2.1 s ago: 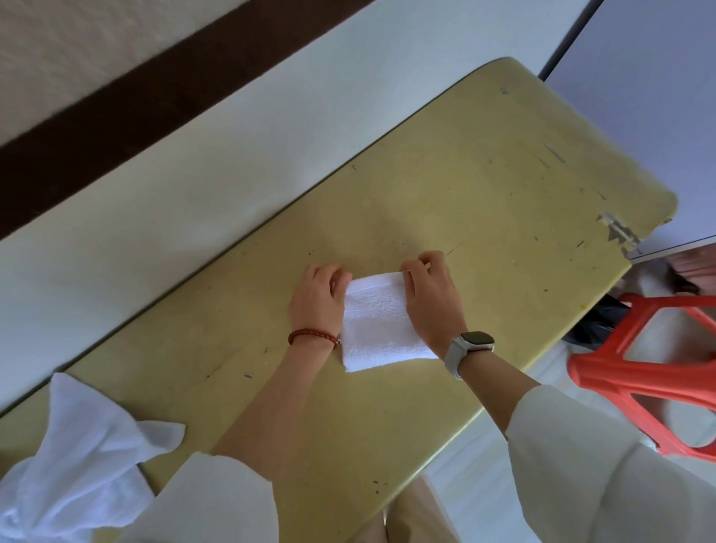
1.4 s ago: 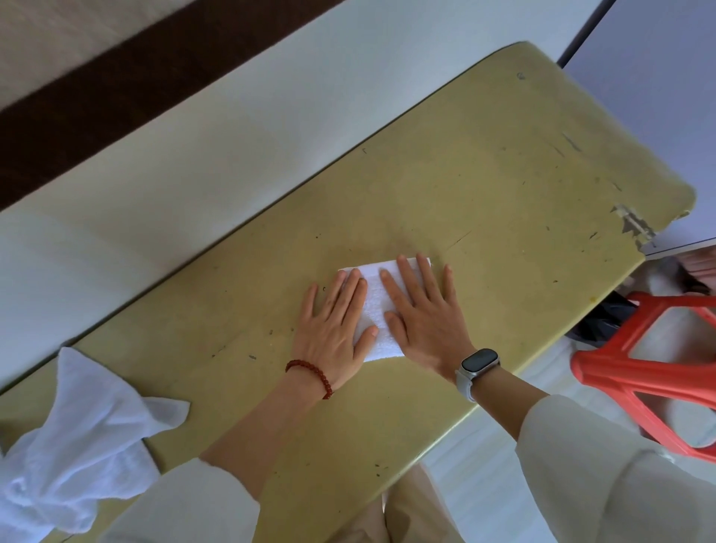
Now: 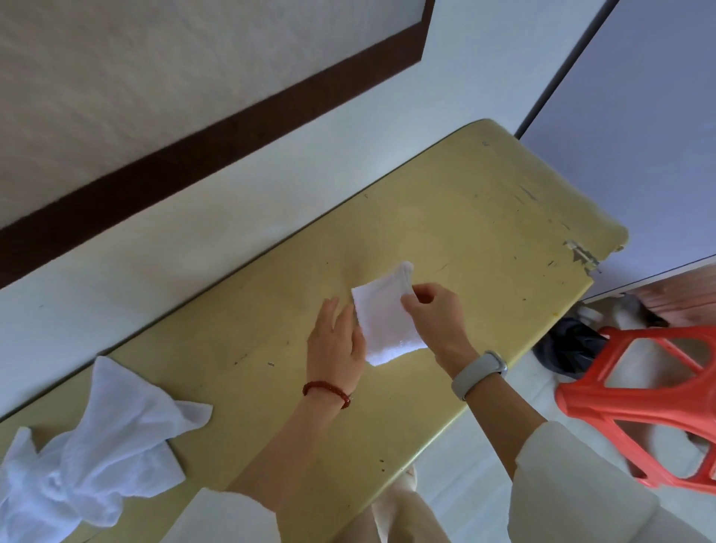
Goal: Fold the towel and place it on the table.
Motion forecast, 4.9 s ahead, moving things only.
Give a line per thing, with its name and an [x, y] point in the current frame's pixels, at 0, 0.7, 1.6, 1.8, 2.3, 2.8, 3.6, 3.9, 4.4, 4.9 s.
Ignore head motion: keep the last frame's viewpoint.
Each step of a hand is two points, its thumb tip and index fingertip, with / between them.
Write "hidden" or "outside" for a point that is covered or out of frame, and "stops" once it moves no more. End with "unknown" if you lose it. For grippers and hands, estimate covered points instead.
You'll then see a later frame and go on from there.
white towel: [387, 317] outside hidden hidden hidden hidden hidden hidden hidden hidden
left hand: [353, 325]/[351, 306] outside unknown
right hand: [406, 297]/[402, 296] outside unknown

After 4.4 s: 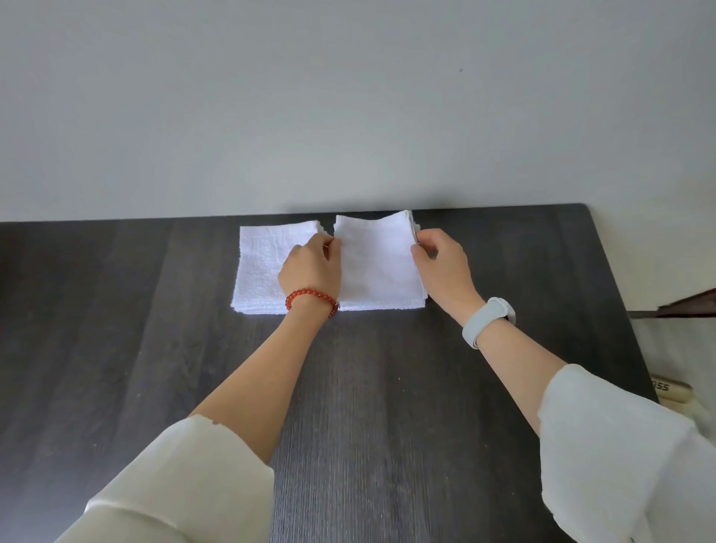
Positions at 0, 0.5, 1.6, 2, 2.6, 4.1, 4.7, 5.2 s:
white towel: [379, 262] [380, 263] [389, 286] [389, 286] hidden hidden hidden hidden
left hand: [329, 238]/[333, 247] [331, 247]/[329, 250] [375, 299]/[348, 208] unknown
right hand: [417, 245]/[410, 239] [415, 249]/[417, 232] [570, 301]/[526, 271] unknown

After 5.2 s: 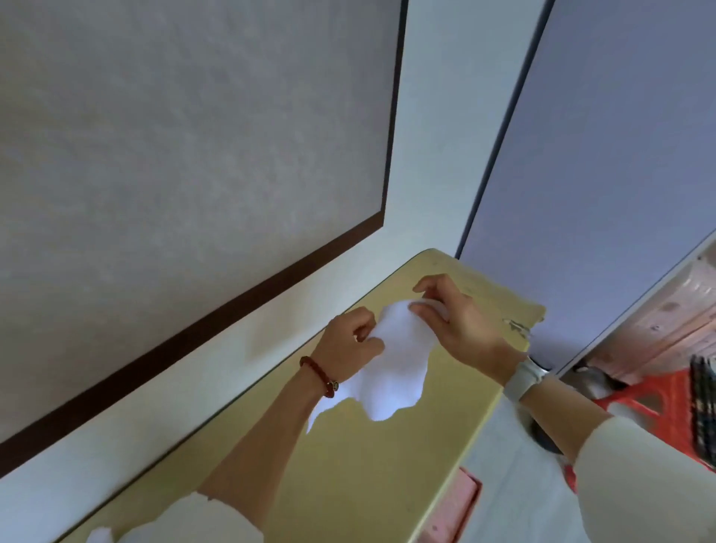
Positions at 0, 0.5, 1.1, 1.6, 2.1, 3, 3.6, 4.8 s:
white towel: [392, 364] [442, 326] [417, 276] [392, 443] [387, 428] [386, 429] [384, 429] [365, 426]
left hand: [378, 345]/[358, 339] [441, 301]/[427, 296] [349, 282]/[352, 282] [345, 483]/[348, 479] [324, 409]/[328, 405] [326, 400]/[324, 404] [365, 430]/[358, 409] [362, 469]/[364, 465]
right hand: [414, 303]/[414, 291] [474, 265]/[478, 270] [483, 275]/[478, 272] [464, 457]/[457, 454] [433, 381]/[429, 381] [433, 383]/[428, 384] [396, 415]/[400, 398] [429, 472]/[420, 468]

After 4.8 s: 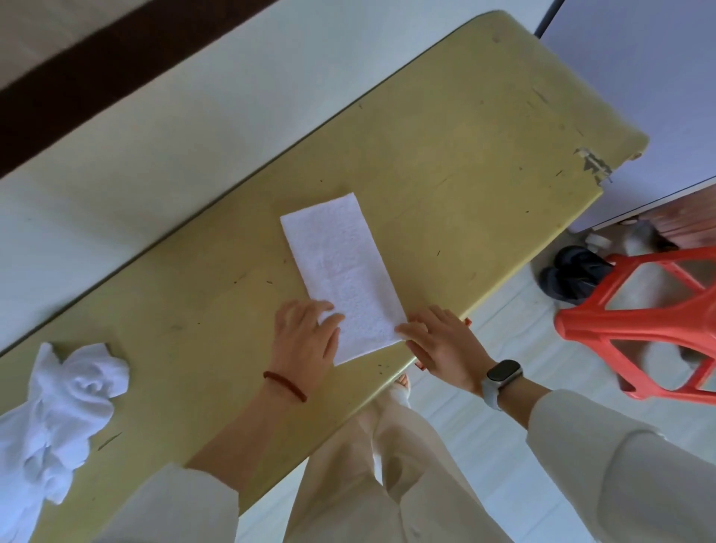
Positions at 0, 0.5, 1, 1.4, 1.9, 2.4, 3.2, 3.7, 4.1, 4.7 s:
white towel: [345, 275] [340, 270] [351, 273] [350, 265] [351, 262] [350, 260] [339, 263] [349, 260] [348, 259] [278, 295]
left hand: [332, 323]/[336, 318] [346, 357]/[337, 345] [325, 288]/[323, 303] [309, 236]/[310, 249] [307, 229]/[308, 232] [305, 226]/[304, 232] [325, 275]/[314, 247] [325, 270]/[310, 246] [327, 276]/[310, 245] [221, 283]/[262, 276]
right hand: [411, 337]/[402, 330] [406, 321]/[399, 321] [392, 274]/[382, 255] [374, 220]/[372, 215] [374, 216]/[372, 214] [373, 218]/[373, 214] [340, 256]/[341, 232] [386, 244]/[395, 238] [383, 245]/[386, 249] [290, 255]/[272, 245]

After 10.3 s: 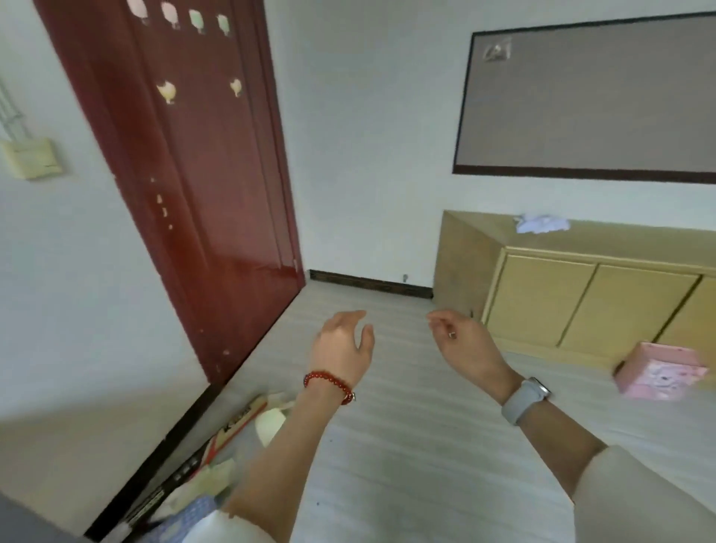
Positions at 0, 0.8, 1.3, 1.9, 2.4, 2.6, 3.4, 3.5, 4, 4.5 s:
white towel: [537, 224] [537, 224] [537, 224] [547, 208] [593, 190] [646, 188] [688, 218] [677, 232] [667, 243] [660, 251]
left hand: [367, 323]/[363, 310] [537, 213]/[536, 214] [550, 218]/[546, 218] [538, 204]/[539, 205] [600, 180]/[596, 182] [631, 179]/[630, 181] [656, 214]/[654, 219] [642, 230]/[642, 234] [638, 232]/[641, 232] [633, 236]/[632, 239]
right hand: [436, 322]/[425, 316] [585, 227]/[579, 226] [583, 222]/[578, 222] [559, 210]/[557, 201] [625, 182]/[623, 184] [684, 174]/[681, 177] outside [710, 246]/[706, 244] [711, 245]/[709, 247] [705, 253]/[702, 255]

